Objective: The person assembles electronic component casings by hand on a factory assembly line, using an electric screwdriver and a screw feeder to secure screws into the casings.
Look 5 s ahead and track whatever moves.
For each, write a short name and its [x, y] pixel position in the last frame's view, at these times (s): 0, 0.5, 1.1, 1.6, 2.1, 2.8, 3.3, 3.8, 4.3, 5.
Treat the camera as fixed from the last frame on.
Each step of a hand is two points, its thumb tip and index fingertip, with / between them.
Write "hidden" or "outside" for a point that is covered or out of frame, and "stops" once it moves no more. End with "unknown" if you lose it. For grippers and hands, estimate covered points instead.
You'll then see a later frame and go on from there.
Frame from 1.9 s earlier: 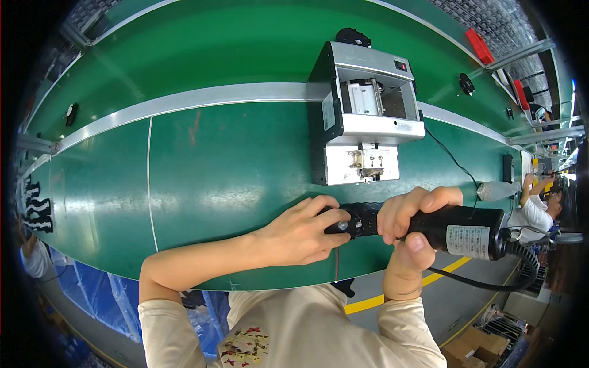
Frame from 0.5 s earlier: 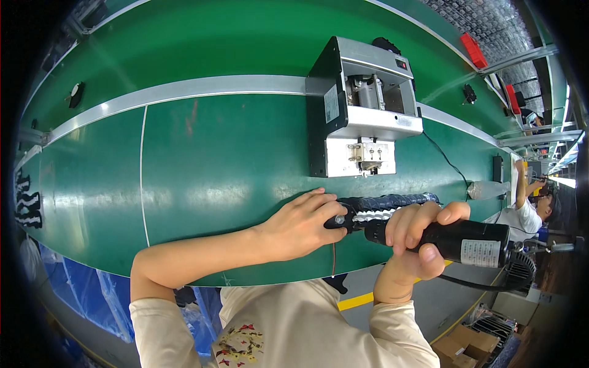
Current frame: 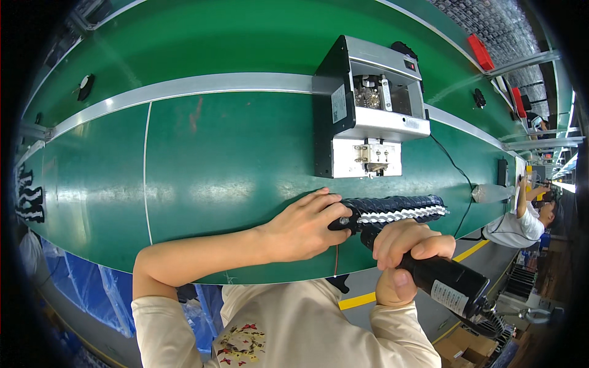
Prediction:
black electric screwdriver: [433, 274] [488, 253] [483, 223] [469, 213] [469, 217] [471, 221] [476, 222] [479, 215] [485, 171] [455, 225]
black casing with wire: [342, 217] [347, 228] [187, 24] stops
black casing with wire: [85, 87] [85, 87] [85, 87] [98, 76] [164, 193] [346, 231] [368, 222] [368, 221] [333, 221] [321, 216]
left hand: [336, 241]/[345, 234] [332, 240]/[348, 231] [182, 95]/[157, 70] [117, 79]/[107, 86] [185, 131]/[185, 139] [311, 236]/[328, 229] [340, 237]/[357, 230] [342, 236]/[355, 230] [322, 234]/[328, 230] [312, 238]/[329, 231]
right hand: [391, 277]/[420, 247] [475, 272]/[503, 220] [465, 232]/[486, 180] [454, 220]/[464, 178] [451, 226]/[462, 182] [449, 233]/[464, 188] [454, 237]/[466, 189] [459, 226]/[479, 167] [461, 162]/[481, 113] [433, 236]/[465, 189]

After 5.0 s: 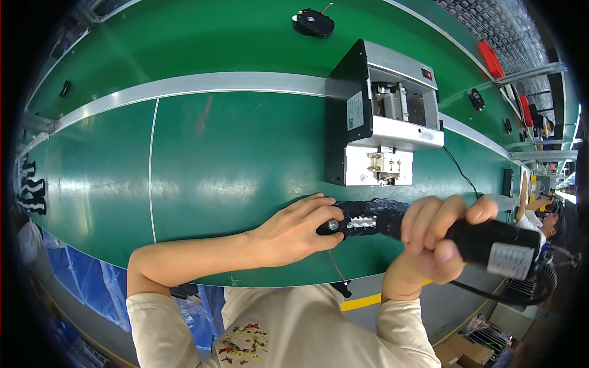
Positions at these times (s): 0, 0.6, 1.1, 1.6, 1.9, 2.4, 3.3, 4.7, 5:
black electric screwdriver: [465, 239] [430, 247] [479, 238] [479, 178] [447, 249] [419, 287] [456, 260] [473, 212] [464, 211]
black casing with wire: [331, 222] [334, 223] [338, 219] [336, 218] [341, 220] [348, 222] [339, 209] [257, 20] [257, 20]
black casing with wire: [65, 88] [65, 88] [65, 88] [65, 88] [65, 88] [65, 88] [65, 88] [65, 88] [113, 62]
left hand: [320, 243]/[338, 236] [324, 244]/[338, 237] [325, 242]/[342, 236] [324, 242]/[340, 235] [326, 242]/[341, 235] [326, 244]/[341, 238] [322, 243]/[338, 232] [114, 85]/[109, 84] [108, 86]/[108, 88]
right hand: [443, 250]/[477, 204] [380, 245]/[417, 219] [464, 241]/[505, 197] [455, 169]/[482, 122] [423, 250]/[460, 210] [376, 284]/[416, 265] [430, 279]/[468, 232] [448, 215]/[466, 170] [448, 215]/[459, 173]

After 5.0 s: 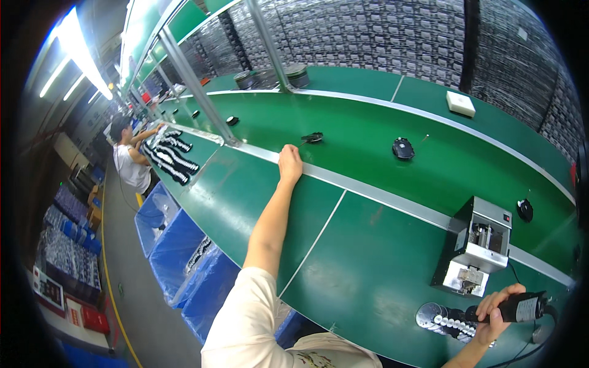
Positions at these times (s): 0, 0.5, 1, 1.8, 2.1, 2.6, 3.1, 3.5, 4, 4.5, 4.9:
black electric screwdriver: [508, 309] [509, 311] [507, 313] [510, 315] [516, 313] [527, 283] [514, 282] [493, 314] [482, 320] [521, 287] [516, 277]
black casing with wire: [313, 138] [370, 193] [411, 217] [424, 310] [426, 312] stops
left hand: [296, 150]/[295, 151] [337, 208]/[339, 203] [357, 212]/[363, 200] [408, 323]/[423, 324] [409, 325]/[424, 326] [411, 325]/[426, 324] stops
right hand: [496, 308]/[512, 284] [495, 311]/[510, 288] [491, 315]/[508, 291] [488, 318]/[507, 294] [500, 324]/[521, 288] [520, 286]/[539, 247] [504, 281]/[520, 258] [473, 316]/[497, 299] [455, 317]/[477, 304] [518, 283]/[540, 254] [505, 274]/[522, 249]

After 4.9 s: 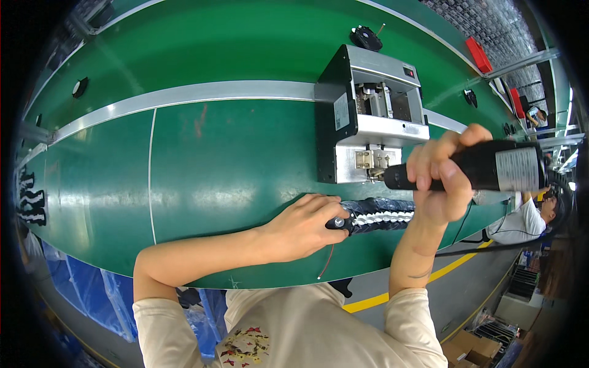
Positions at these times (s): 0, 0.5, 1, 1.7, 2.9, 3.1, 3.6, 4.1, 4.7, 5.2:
black electric screwdriver: [467, 169] [442, 238] [425, 265] [482, 212] [461, 204] [459, 205] [466, 212] [468, 214] [473, 214] [473, 217]
black casing with wire: [338, 220] [344, 220] [345, 223] [322, 221] [257, 41] stops
black casing with wire: [80, 87] [80, 87] [80, 87] [80, 87] [103, 100] [92, 142] [137, 183] [160, 169] [358, 231] [378, 221]
left hand: [329, 240]/[344, 234] [329, 240]/[343, 235] [331, 242]/[343, 235] [316, 246]/[340, 233] [85, 118]/[92, 116] [92, 126]/[95, 131] [155, 177]/[142, 156] [163, 173]/[147, 162] [312, 240]/[329, 237] [331, 237]/[351, 233]
right hand: [448, 165]/[466, 124] [415, 246]/[441, 214] [382, 269]/[415, 249] [480, 222]/[502, 168] [444, 206]/[459, 168] [441, 206]/[453, 168] [445, 218]/[457, 181] [442, 223]/[461, 185] stops

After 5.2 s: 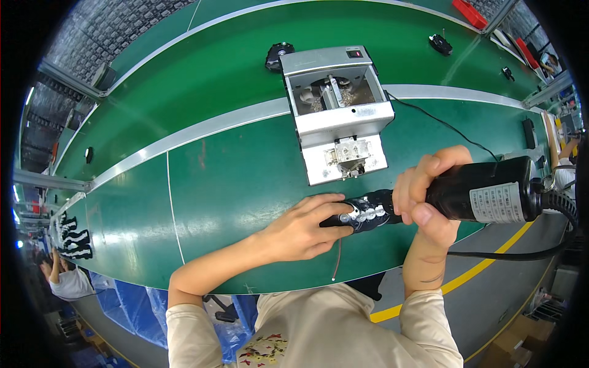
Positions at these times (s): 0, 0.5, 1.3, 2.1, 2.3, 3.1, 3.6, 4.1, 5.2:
black electric screwdriver: [458, 193] [458, 194] [448, 193] [434, 120] [417, 120] [395, 217] [411, 208] [416, 129] [380, 265]
black casing with wire: [339, 216] [339, 217] [338, 221] [314, 225] [311, 222] [311, 219] [308, 221] [308, 223] [316, 219]
left hand: [331, 239]/[349, 232] [330, 243]/[351, 234] [344, 240]/[355, 233] [331, 240]/[338, 236] [329, 242]/[339, 236] [331, 245]/[342, 237] [331, 243]/[342, 238] [333, 243]/[344, 237] [332, 245]/[341, 241]
right hand: [412, 212]/[433, 160] [437, 233]/[434, 158] [434, 237]/[425, 158] [392, 120]/[399, 78] [367, 128]/[378, 93] [345, 226]/[374, 194] [375, 227]/[398, 175] [381, 132]/[401, 82] [345, 264]/[366, 246]

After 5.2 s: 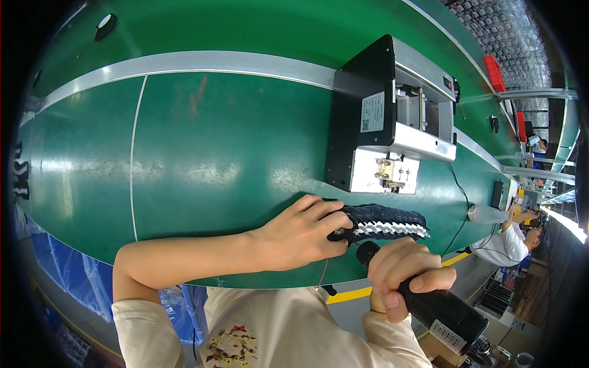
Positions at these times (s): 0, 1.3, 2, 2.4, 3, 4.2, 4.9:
black electric screwdriver: [428, 300] [446, 264] [445, 268] [441, 268] [495, 250] [468, 241] [481, 257]
black casing with wire: [340, 228] [342, 225] [341, 222] [341, 222] [282, 215] [324, 2] [324, 2]
black casing with wire: [106, 26] [106, 26] [106, 26] [106, 26] [106, 26] [217, 136] [288, 206]
left hand: [329, 250]/[339, 246] [328, 248]/[343, 244] [327, 248]/[341, 243] [329, 248]/[341, 244] [274, 239]/[311, 220] [218, 89]/[214, 100] [251, 200]/[260, 194]
right hand: [384, 291]/[419, 281] [414, 262]/[449, 237] [406, 263]/[443, 240] [399, 268]/[434, 246] [482, 256]/[512, 213] [467, 255]/[477, 196] [466, 283]/[477, 218]

